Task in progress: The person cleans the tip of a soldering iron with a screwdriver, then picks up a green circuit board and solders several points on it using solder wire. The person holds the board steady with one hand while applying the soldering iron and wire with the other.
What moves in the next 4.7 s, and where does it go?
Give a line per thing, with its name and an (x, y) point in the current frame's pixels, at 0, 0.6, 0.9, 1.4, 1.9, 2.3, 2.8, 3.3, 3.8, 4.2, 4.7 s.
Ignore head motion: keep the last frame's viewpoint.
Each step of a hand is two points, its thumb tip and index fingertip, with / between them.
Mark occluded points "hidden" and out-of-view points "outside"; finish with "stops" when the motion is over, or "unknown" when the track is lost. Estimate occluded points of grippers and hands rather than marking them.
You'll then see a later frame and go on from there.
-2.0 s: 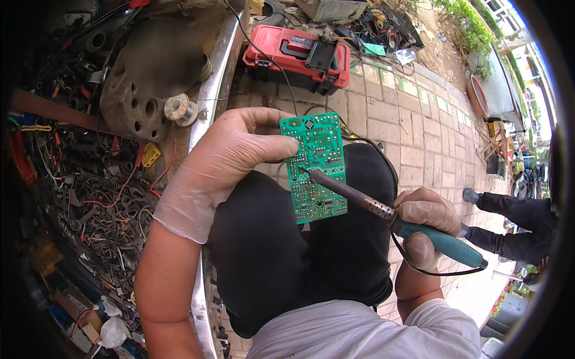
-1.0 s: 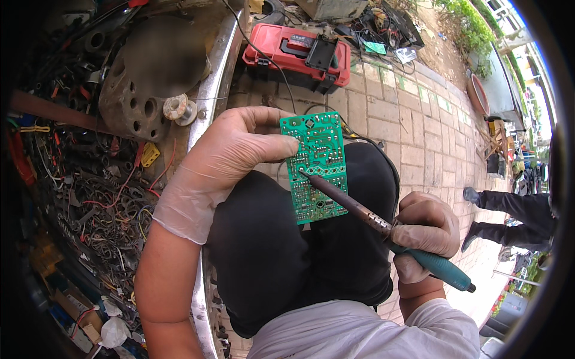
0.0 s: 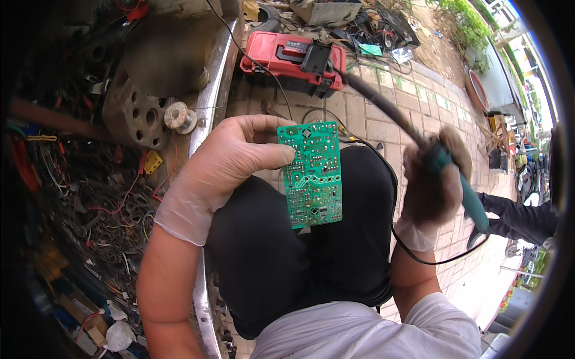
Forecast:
green circuit board: (312, 176) (309, 177) (309, 177) (309, 178) (316, 173) (313, 175) (310, 178) (307, 177) (305, 190) (308, 191) (310, 190)
teal-handled soldering iron: (429, 151) (351, 88) (350, 90) (350, 92) (348, 83) (325, 73) (325, 80) (324, 84) (315, 99) (326, 97) (327, 63)
spool of solder wire: (181, 118) (181, 118) (181, 118) (182, 117) (175, 110) (185, 108) (199, 160) (250, 164) (253, 168) stops
left hand: (292, 153)/(295, 130) (290, 157)/(292, 130) (275, 159)/(276, 131) (194, 135)/(163, 117) (188, 114)/(179, 109) (199, 113)/(180, 96) (197, 155)/(191, 121) (260, 157)/(271, 122) (269, 165)/(274, 134) (264, 164)/(276, 137) (266, 162)/(279, 143)
right hand: (458, 177)/(443, 126) (373, 84)/(349, 64) (375, 89)/(349, 65) (378, 90)/(347, 67) (369, 77)/(339, 62) (341, 62)/(317, 53) (340, 71)/(318, 59) (331, 73)/(313, 65) (322, 83)/(307, 87) (336, 80)/(314, 79) (330, 48)/(314, 47)

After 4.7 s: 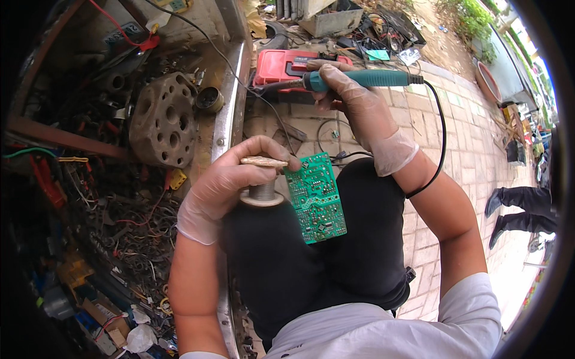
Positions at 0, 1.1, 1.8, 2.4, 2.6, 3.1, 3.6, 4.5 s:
teal-handled soldering iron: (323, 82) (235, 73) (381, 71) (405, 194) (399, 196) (394, 205) (392, 205) (397, 198)
spool of solder wire: (263, 180) (205, 185) (199, 201) (227, 207) (230, 207) (243, 203) (245, 199) (245, 197)
left hand: (273, 175)/(286, 158) (207, 187)/(202, 165) (208, 209)/(187, 171) (239, 210)/(190, 180) (244, 212)/(189, 180) (261, 215)/(202, 176) (261, 211)/(205, 171) (261, 207)/(206, 167)
right hand: (324, 67)/(311, 67) (225, 84)/(227, 72) (408, 51)/(365, 44) (427, 199)/(413, 172) (415, 198)/(406, 179) (410, 205)/(403, 189) (407, 205)/(401, 187) (408, 200)/(405, 179)

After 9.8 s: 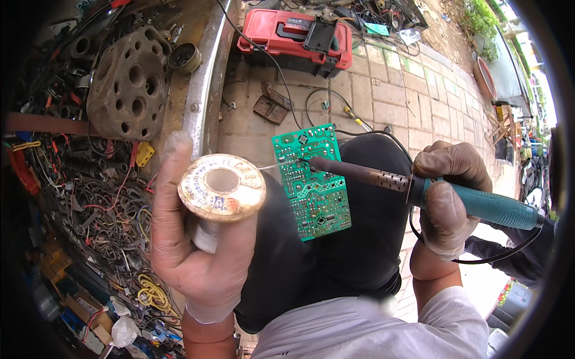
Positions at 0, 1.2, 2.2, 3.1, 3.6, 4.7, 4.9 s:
left hand: (246, 200)/(172, 146) (237, 196)/(172, 144) (239, 199)/(164, 147) (234, 199)/(156, 150) (239, 200)/(162, 148) (251, 203)/(177, 149) (253, 203)/(179, 148)

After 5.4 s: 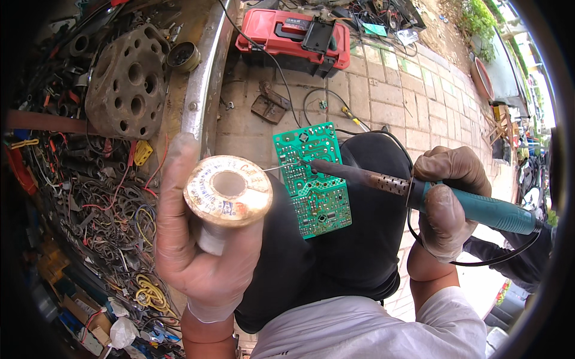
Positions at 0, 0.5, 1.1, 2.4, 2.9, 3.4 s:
left hand: (255, 203)/(177, 145) (253, 203)/(176, 147) (244, 195)/(179, 141) (247, 199)/(181, 144) unknown
right hand: (430, 194)/(428, 165) (432, 194)/(429, 165) (428, 201)/(429, 166) (416, 227)/(435, 171) stops

